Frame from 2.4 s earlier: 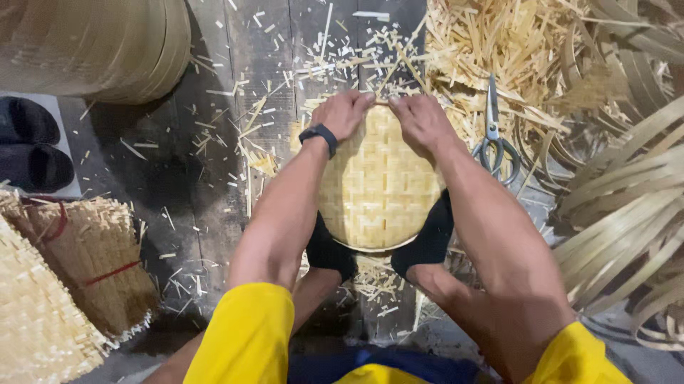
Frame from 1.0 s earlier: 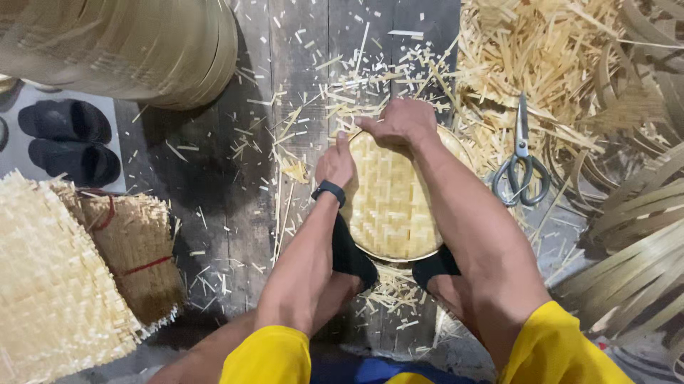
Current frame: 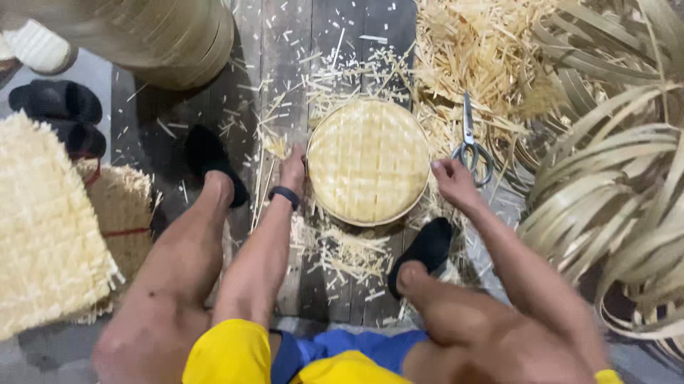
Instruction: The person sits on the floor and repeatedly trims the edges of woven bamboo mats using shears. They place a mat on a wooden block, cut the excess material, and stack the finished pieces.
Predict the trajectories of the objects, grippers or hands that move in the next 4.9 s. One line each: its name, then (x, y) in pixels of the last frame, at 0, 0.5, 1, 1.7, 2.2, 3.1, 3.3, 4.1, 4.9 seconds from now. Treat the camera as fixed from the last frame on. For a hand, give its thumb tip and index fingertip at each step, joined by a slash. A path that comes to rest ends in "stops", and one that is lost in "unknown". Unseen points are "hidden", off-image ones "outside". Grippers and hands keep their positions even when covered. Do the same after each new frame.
round woven bamboo tray on wooden mold: (368, 162) (381, 159) (375, 171) (375, 177) (366, 169) (368, 171) (370, 171) (365, 177) (362, 177)
metal shears with gray handles: (469, 143) (469, 143) (469, 143) (470, 136) (461, 188) (433, 164) (434, 165) (441, 172) (413, 156)
left hand: (295, 143)/(307, 157) (284, 131)/(305, 135) (359, 176)/(330, 157) (391, 168)/(355, 147) (401, 184)/(387, 145) (396, 196)/(395, 150) (394, 201)/(397, 155) (373, 213)/(396, 180) (400, 200)/(373, 166)
right hand: (435, 161)/(432, 169) (473, 138)/(447, 144) (390, 163)/(397, 134) (452, 157)/(459, 150) (454, 202)/(465, 198) (442, 169)/(450, 163) (440, 171)/(455, 163) (447, 172)/(454, 162) (429, 158)/(439, 151)

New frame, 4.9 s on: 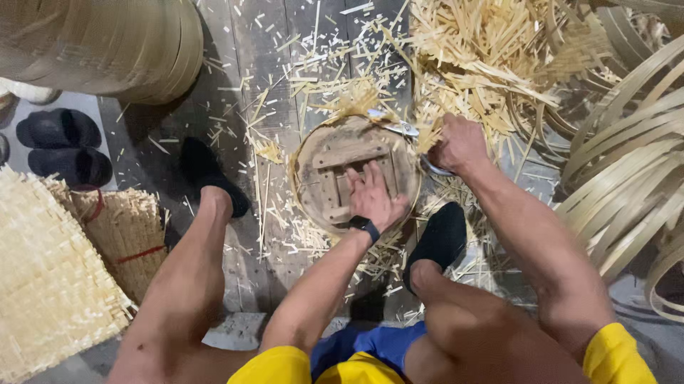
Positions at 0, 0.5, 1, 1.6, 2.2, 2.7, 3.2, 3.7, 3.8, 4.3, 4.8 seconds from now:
metal shears with gray handles: (417, 137) (425, 140) (434, 143) (437, 146) (416, 136) (403, 136) (407, 133) (408, 138) (416, 142) (425, 148) (422, 151)
left hand: (401, 197)/(367, 160) (385, 222)/(376, 174) (364, 241)/(379, 192) (389, 203)/(362, 156) (380, 217)/(373, 165) (364, 230)/(380, 180) (400, 196)/(359, 164) (387, 217)/(365, 169) (381, 222)/(364, 173) (356, 239)/(369, 187) (347, 242)/(373, 192)
right hand: (435, 140)/(446, 128) (451, 152)/(451, 140) (449, 152)/(462, 153) (449, 160)/(463, 144) (423, 144)/(430, 125) (431, 143)/(437, 137) (420, 147)/(435, 124) (423, 144)/(435, 125) (429, 145)/(440, 135) (439, 151)/(446, 136) (436, 150)/(439, 137)

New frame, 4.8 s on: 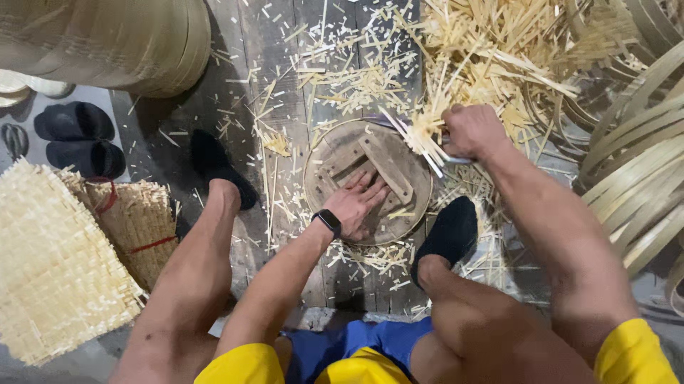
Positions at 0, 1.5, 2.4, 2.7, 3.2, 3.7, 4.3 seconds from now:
round woven bamboo tray on wooden mold: (368, 181) (366, 189) (367, 183) (366, 183) (370, 181) (372, 152) (362, 150)
metal shears with gray handles: (438, 144) (481, 127) stops
left hand: (360, 236)/(387, 186) (443, 66)/(414, 38) (343, 121)/(338, 128) (317, 159)/(310, 161) (314, 209)/(320, 219) (335, 199)/(338, 204) (315, 189)/(315, 189)
right hand: (453, 142)/(457, 129) (427, 175)/(431, 171) (419, 189)/(430, 182) (422, 193)/(429, 188) (423, 192)/(430, 186) (426, 177)/(432, 177) (395, 168)/(407, 147)

